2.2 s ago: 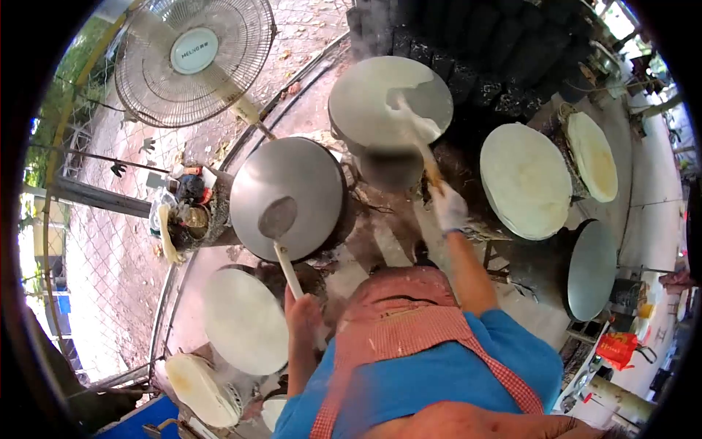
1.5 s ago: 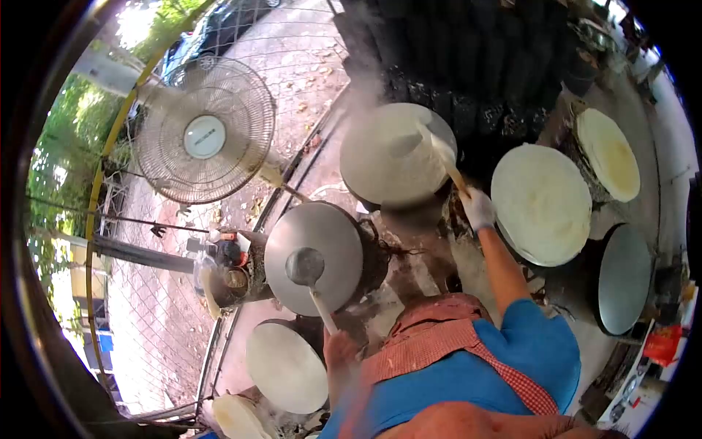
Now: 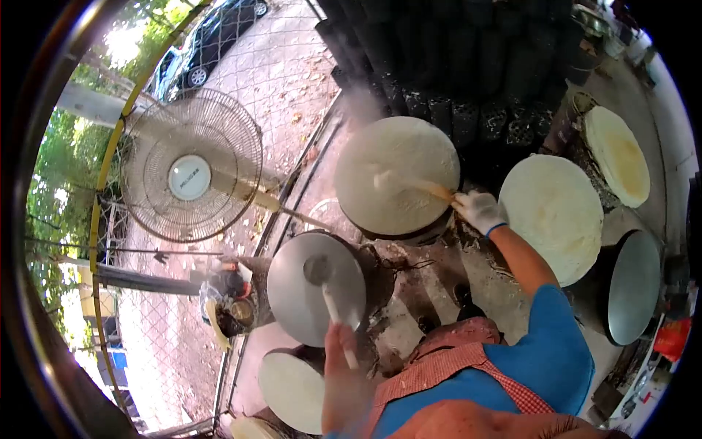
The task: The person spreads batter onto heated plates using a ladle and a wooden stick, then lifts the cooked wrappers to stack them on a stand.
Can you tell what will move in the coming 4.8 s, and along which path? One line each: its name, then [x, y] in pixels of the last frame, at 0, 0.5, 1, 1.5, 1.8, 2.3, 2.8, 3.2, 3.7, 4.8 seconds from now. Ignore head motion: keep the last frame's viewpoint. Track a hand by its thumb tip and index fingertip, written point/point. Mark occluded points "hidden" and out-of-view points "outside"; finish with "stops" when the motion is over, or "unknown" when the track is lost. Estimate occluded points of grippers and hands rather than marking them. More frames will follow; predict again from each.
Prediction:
metal ladle with white handle: [329, 299] [368, 219] [392, 317] [432, 394] [436, 398] [435, 403] [450, 402] [444, 392] [502, 353] outside
long flat wooden spreading stick: [419, 187] [425, 214] [420, 246] [483, 306] [483, 306] [481, 308] [528, 302] [548, 143] [679, 157] outside
round thin cooked wrapper: [551, 219] [551, 219] [551, 219] [551, 219] [551, 219] [551, 219] [551, 220] [562, 180] [624, 125] hidden
left hand: [337, 322]/[338, 310] [381, 232]/[386, 236] [392, 334]/[392, 347] [441, 413]/[443, 399] [446, 417]/[446, 404] [447, 423]/[446, 411] [455, 423]/[461, 410] [448, 414]/[453, 402] [503, 371]/[509, 356] outside
right hand: [458, 203]/[459, 196] [455, 250]/[459, 247] [466, 304]/[475, 289] [522, 296]/[521, 292] [516, 297]/[518, 293] [511, 298]/[511, 295] [577, 290]/[574, 277] [607, 182]/[609, 174] [664, 168]/[664, 170] [459, 423]/[450, 415]

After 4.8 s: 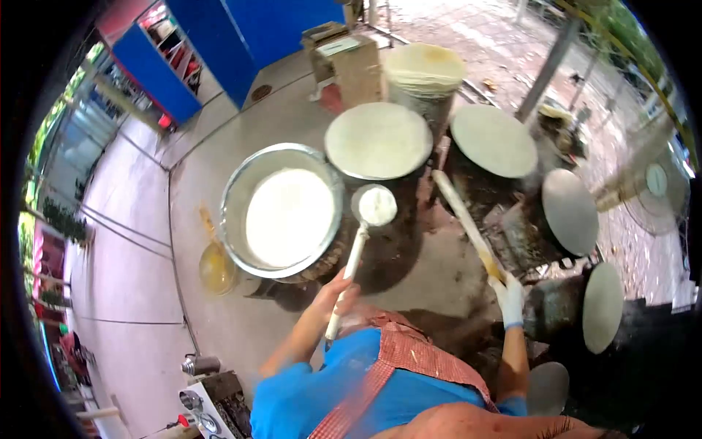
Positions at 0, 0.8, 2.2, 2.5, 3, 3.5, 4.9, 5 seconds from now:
metal ladle with white handle: [360, 244] [260, 230] [546, 218] [592, 199] [595, 173] [539, 179] [509, 204] [506, 206]
long flat wooden spreading stick: [469, 227] [307, 230] [538, 287] [605, 242] [592, 224] [597, 229] [597, 211] [576, 203]
left hand: [348, 279]/[360, 264] [261, 226]/[259, 232] [533, 219]/[545, 226] [587, 209]/[585, 206] [580, 186]/[591, 172] [521, 190]/[526, 178] [500, 229]/[499, 219] [499, 230]/[495, 219]
right hand: [494, 280]/[500, 274] [326, 250]/[340, 245] [536, 342]/[541, 342] [592, 287]/[598, 284] [583, 250]/[586, 251] [586, 241]/[584, 242] [601, 233]/[598, 233] [582, 241]/[579, 239]

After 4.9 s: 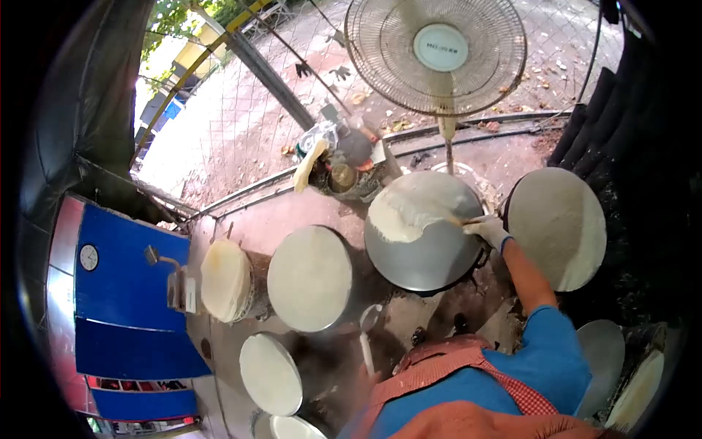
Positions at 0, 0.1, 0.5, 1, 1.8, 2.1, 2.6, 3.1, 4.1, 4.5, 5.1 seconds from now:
metal ladle with white handle: [365, 340] [366, 341] [358, 349] [355, 362] [333, 375] [318, 388] [299, 389] [334, 365] [347, 359] [346, 347] [394, 274]
long flat wooden spreading stick: [435, 215] [413, 231] [412, 234] [422, 249] [429, 300] [439, 302] [435, 281] [428, 288] [462, 254] [471, 237] [472, 279]
left hand: [379, 373]/[373, 362] [380, 374]/[371, 363] [376, 378]/[367, 368] [375, 386]/[366, 378] [341, 401]/[337, 387] [327, 419]/[325, 403] [312, 418]/[313, 399] [338, 395]/[342, 389] [351, 385]/[354, 373] [349, 375]/[356, 359] [407, 291]/[402, 287]
right hand: [466, 231]/[464, 225] [461, 252]/[458, 247] [462, 245]/[459, 239] [477, 243]/[472, 241] [447, 340]/[452, 331] [454, 344]/[459, 340] [439, 317]/[448, 308] [453, 329]/[459, 319] [480, 277]/[481, 269] [482, 261]/[487, 257] [480, 310]/[488, 304]

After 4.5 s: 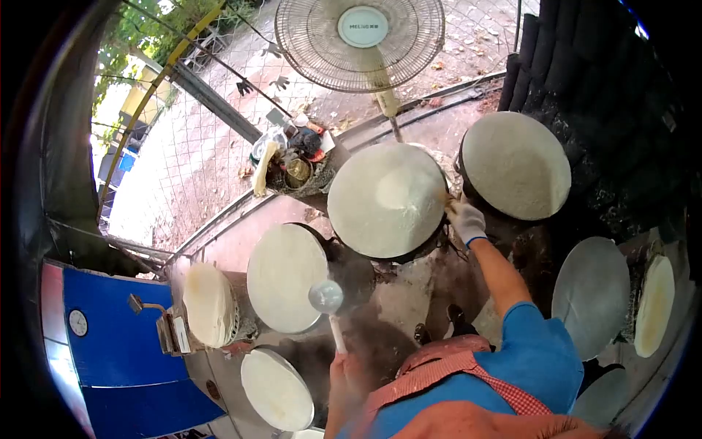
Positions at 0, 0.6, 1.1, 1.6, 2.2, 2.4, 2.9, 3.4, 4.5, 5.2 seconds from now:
metal ladle with white handle: [335, 324] [364, 241] [368, 307] outside outside outside hidden outside [608, 290] [544, 293]
long flat wooden spreading stick: [431, 189] [445, 229] [389, 258] [321, 382] outside outside outside outside [612, 352] [623, 328]
left hand: [346, 353]/[349, 335] [382, 254]/[376, 253] [365, 322]/[378, 316] outside outside outside unknown
right hand: [448, 208]/[453, 205] [462, 257]/[468, 250] [437, 303]/[443, 292] [376, 382]/[377, 374] outside outside outside outside [587, 393]/[594, 387] [599, 360]/[601, 355]

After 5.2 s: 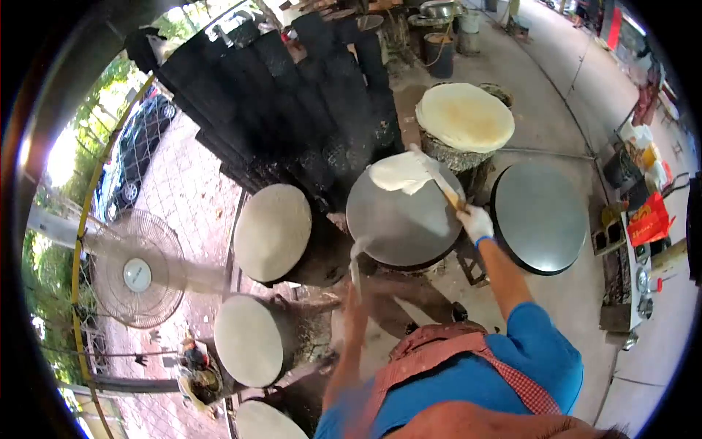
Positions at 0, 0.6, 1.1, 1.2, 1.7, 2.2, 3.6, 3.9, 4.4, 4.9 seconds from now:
metal ladle with white handle: [355, 267] [354, 276] [353, 318] [353, 322] [354, 340] hidden [339, 382] [334, 385] [353, 360] [376, 335]
long flat wooden spreading stick: [439, 179] [412, 195] [403, 191] [400, 210] [417, 198] [400, 191] [441, 260] [436, 266] [462, 231] [447, 250]
left hand: [363, 300]/[350, 283] [365, 311]/[351, 295] [377, 342]/[359, 326] [376, 348]/[364, 335] [386, 349]/[367, 339] [385, 360]/[369, 354] [357, 402]/[356, 401] [351, 409]/[357, 410] [366, 393]/[367, 376] [387, 365]/[389, 357]
right hand: [459, 214]/[459, 209] [450, 221]/[447, 220] [443, 206]/[443, 209] [448, 223]/[448, 225] [454, 198]/[450, 197] [430, 176]/[428, 179] [466, 302]/[471, 294] [455, 296]/[458, 289] [475, 254]/[476, 248] [468, 269]/[472, 265]

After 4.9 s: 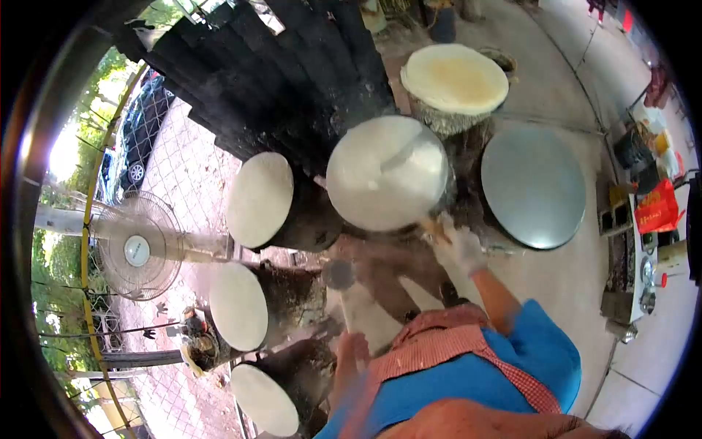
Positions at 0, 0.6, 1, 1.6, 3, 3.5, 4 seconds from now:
metal ladle with white handle: [344, 301] [335, 314] [321, 316] [339, 233] outside outside outside
long flat wooden spreading stick: [421, 216] [421, 189] [430, 174] [433, 184] outside outside outside
left hand: [354, 333]/[357, 324] [349, 341]/[353, 336] [333, 338]/[337, 328] [349, 241]/[349, 246] outside outside outside
right hand: [443, 238]/[449, 234] [437, 203]/[441, 201] [453, 198]/[452, 193] [459, 205]/[460, 196] outside outside outside

